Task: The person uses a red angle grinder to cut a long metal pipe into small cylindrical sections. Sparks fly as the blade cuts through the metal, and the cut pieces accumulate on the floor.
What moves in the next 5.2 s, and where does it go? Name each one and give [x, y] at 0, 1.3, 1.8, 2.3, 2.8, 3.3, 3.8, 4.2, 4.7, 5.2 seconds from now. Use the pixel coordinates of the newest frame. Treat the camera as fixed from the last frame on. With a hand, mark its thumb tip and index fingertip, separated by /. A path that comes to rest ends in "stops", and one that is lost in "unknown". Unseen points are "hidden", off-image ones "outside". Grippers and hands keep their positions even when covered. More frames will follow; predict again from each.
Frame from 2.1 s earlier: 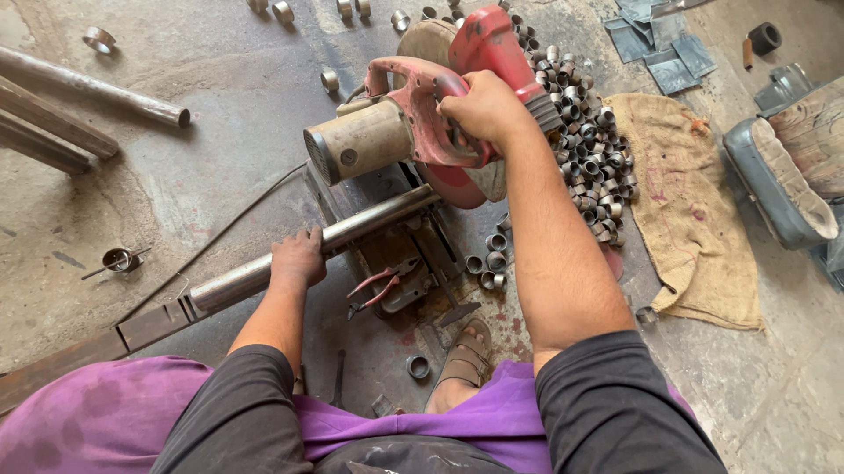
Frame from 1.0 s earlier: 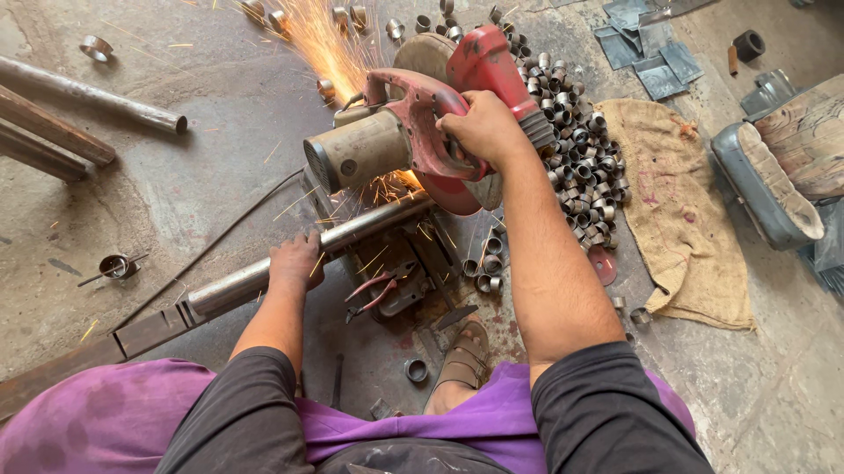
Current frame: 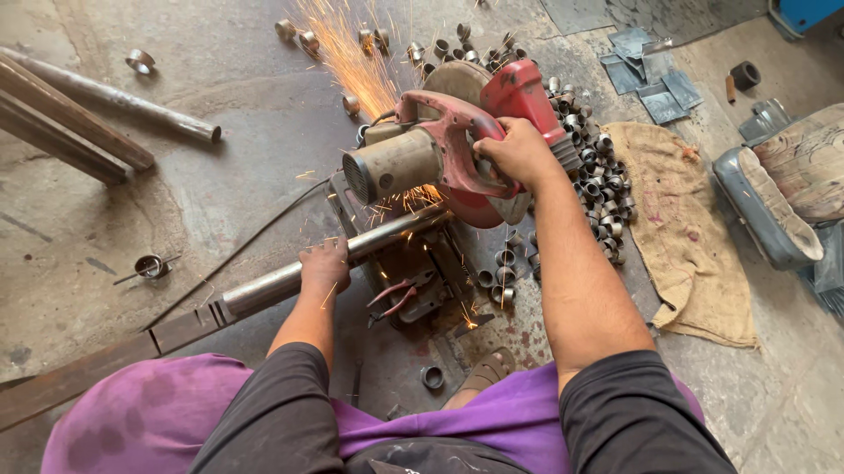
red chop saw: [456, 149] [455, 156] [454, 158] [453, 161] [456, 165] [459, 169] [458, 171] [458, 173] [454, 155] [450, 112]
right hand: [478, 147]/[482, 145] [471, 165]/[473, 157] [470, 168]/[472, 158] [468, 174]/[469, 159] [471, 184]/[473, 166] [473, 191]/[478, 171] [473, 195]/[480, 175] [475, 200]/[481, 181] [473, 167]/[470, 162] [457, 93]/[463, 99]

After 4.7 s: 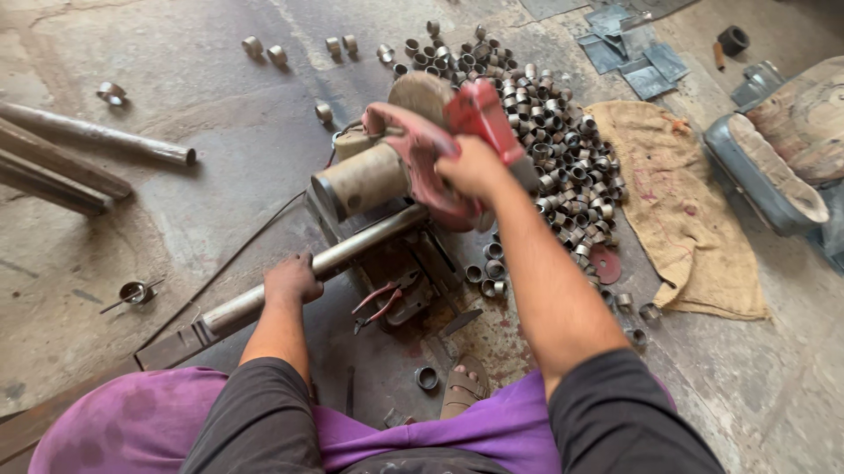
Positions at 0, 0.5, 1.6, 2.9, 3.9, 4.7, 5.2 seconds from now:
shiny steel pipe: [314, 269] [328, 261] stops
red chop saw: [422, 158] [412, 114] [407, 116] [410, 138] [412, 141] [413, 147] [414, 150]
right hand: [442, 169]/[440, 163] [416, 95]/[424, 100] [413, 100]/[421, 97] [423, 131]/[428, 131] [426, 136]/[432, 137] [429, 147]/[436, 145] [431, 155]/[439, 152]

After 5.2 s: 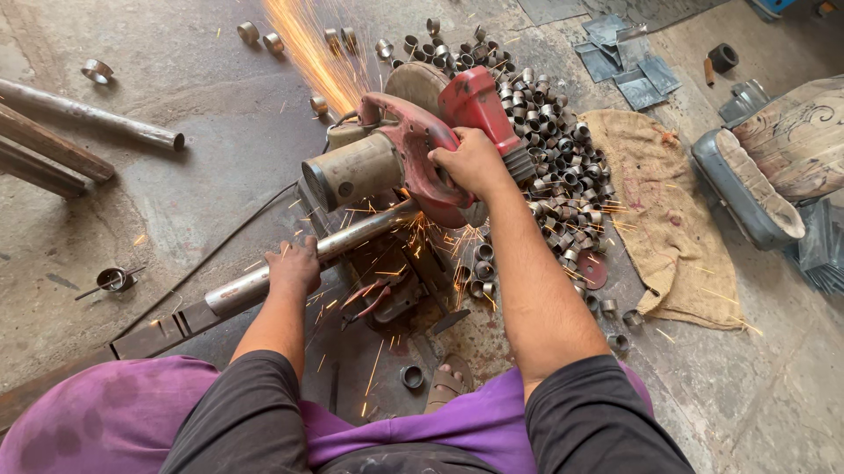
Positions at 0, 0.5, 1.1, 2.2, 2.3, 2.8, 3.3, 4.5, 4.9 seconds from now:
red chop saw: [415, 150] [417, 154] [418, 158] [419, 164] [420, 165] [423, 167] [428, 175] [403, 117] [401, 117]
right hand: [433, 156]/[440, 154] [435, 164]/[441, 159] [438, 173]/[442, 165] [441, 188]/[445, 175] [440, 188]/[445, 175] [444, 191]/[447, 178] [446, 198]/[452, 179] [409, 101]/[414, 103] [408, 104]/[414, 103]

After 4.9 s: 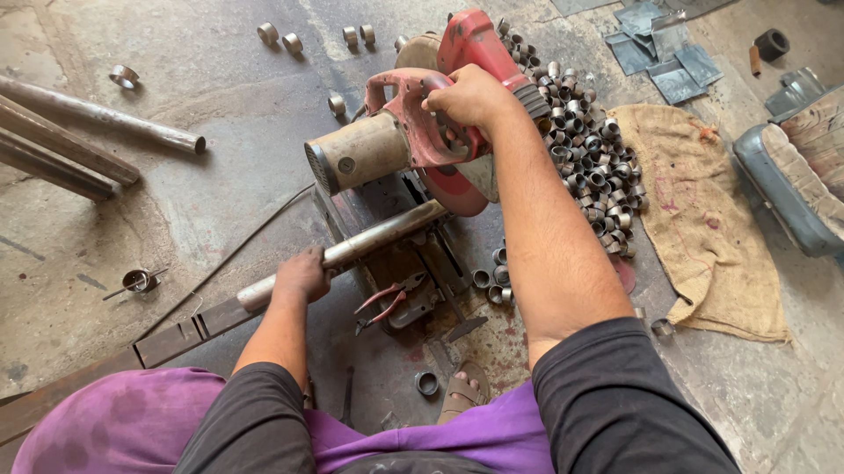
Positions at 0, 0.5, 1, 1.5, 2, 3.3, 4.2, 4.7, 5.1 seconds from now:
red chop saw: [422, 122] [417, 124] [422, 139] [421, 141] [422, 144] [425, 146] [425, 154] [426, 156] [427, 160]
right hand: [430, 108]/[436, 107] [426, 110]/[429, 112] [436, 130]/[437, 131] [436, 134]/[441, 136] [437, 138]/[442, 137] [438, 143]/[444, 143] [440, 158]/[447, 154] [441, 168]/[449, 162] [445, 175]/[451, 166]

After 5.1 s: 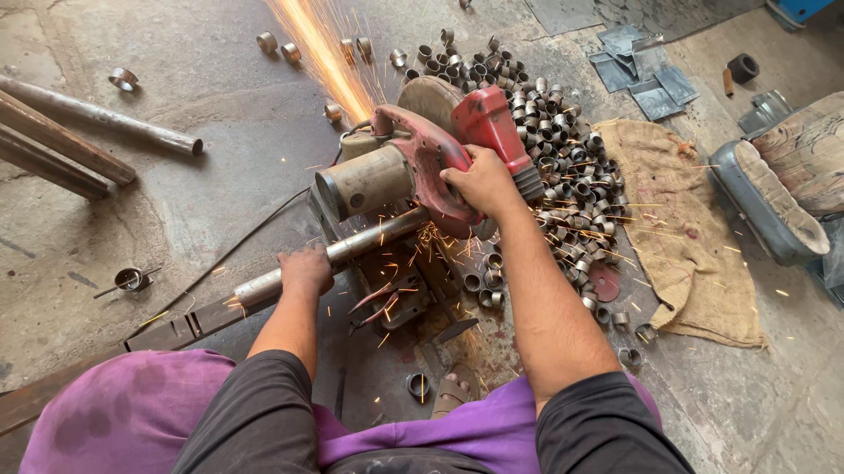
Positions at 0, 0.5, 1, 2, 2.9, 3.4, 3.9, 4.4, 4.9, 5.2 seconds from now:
shiny steel pipe: [336, 253] [336, 253] [336, 254] [333, 256] [332, 258] [339, 250] [349, 242] stops
red chop saw: [427, 161] [428, 162] [429, 166] [429, 173] [431, 182] [426, 131] [421, 125] [423, 125] [420, 133] [422, 137]
right hand: [444, 175]/[449, 166] [446, 183]/[450, 171] [447, 190]/[451, 173] [449, 200]/[452, 182] [451, 210]/[459, 186] [435, 123]/[436, 120] [429, 114]/[434, 111] [432, 115]/[436, 113] [437, 125]/[438, 128] [438, 132]/[439, 132]

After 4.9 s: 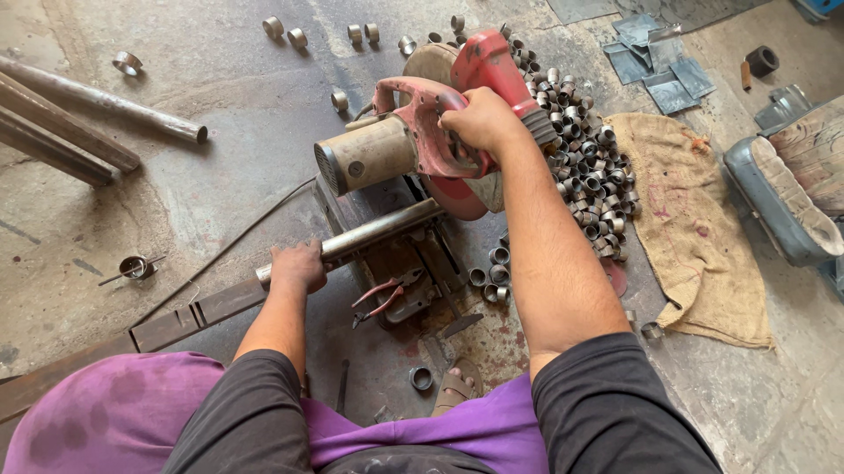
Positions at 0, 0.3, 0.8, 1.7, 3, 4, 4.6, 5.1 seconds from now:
red chop saw: [427, 130] [429, 135] [429, 135] [431, 136] [433, 143] [435, 150] [437, 155] [436, 160]
left hand: [329, 266]/[313, 249] [318, 267]/[313, 246] [313, 267]/[313, 248] [314, 266]/[314, 244] [315, 264]/[314, 245] stops
right hand: [446, 123]/[447, 126] [447, 130]/[448, 130] [446, 131]/[449, 132] [448, 134]/[453, 134] [448, 145]/[455, 143] [452, 161]/[458, 154] [454, 172]/[457, 161] [453, 182]/[457, 168]

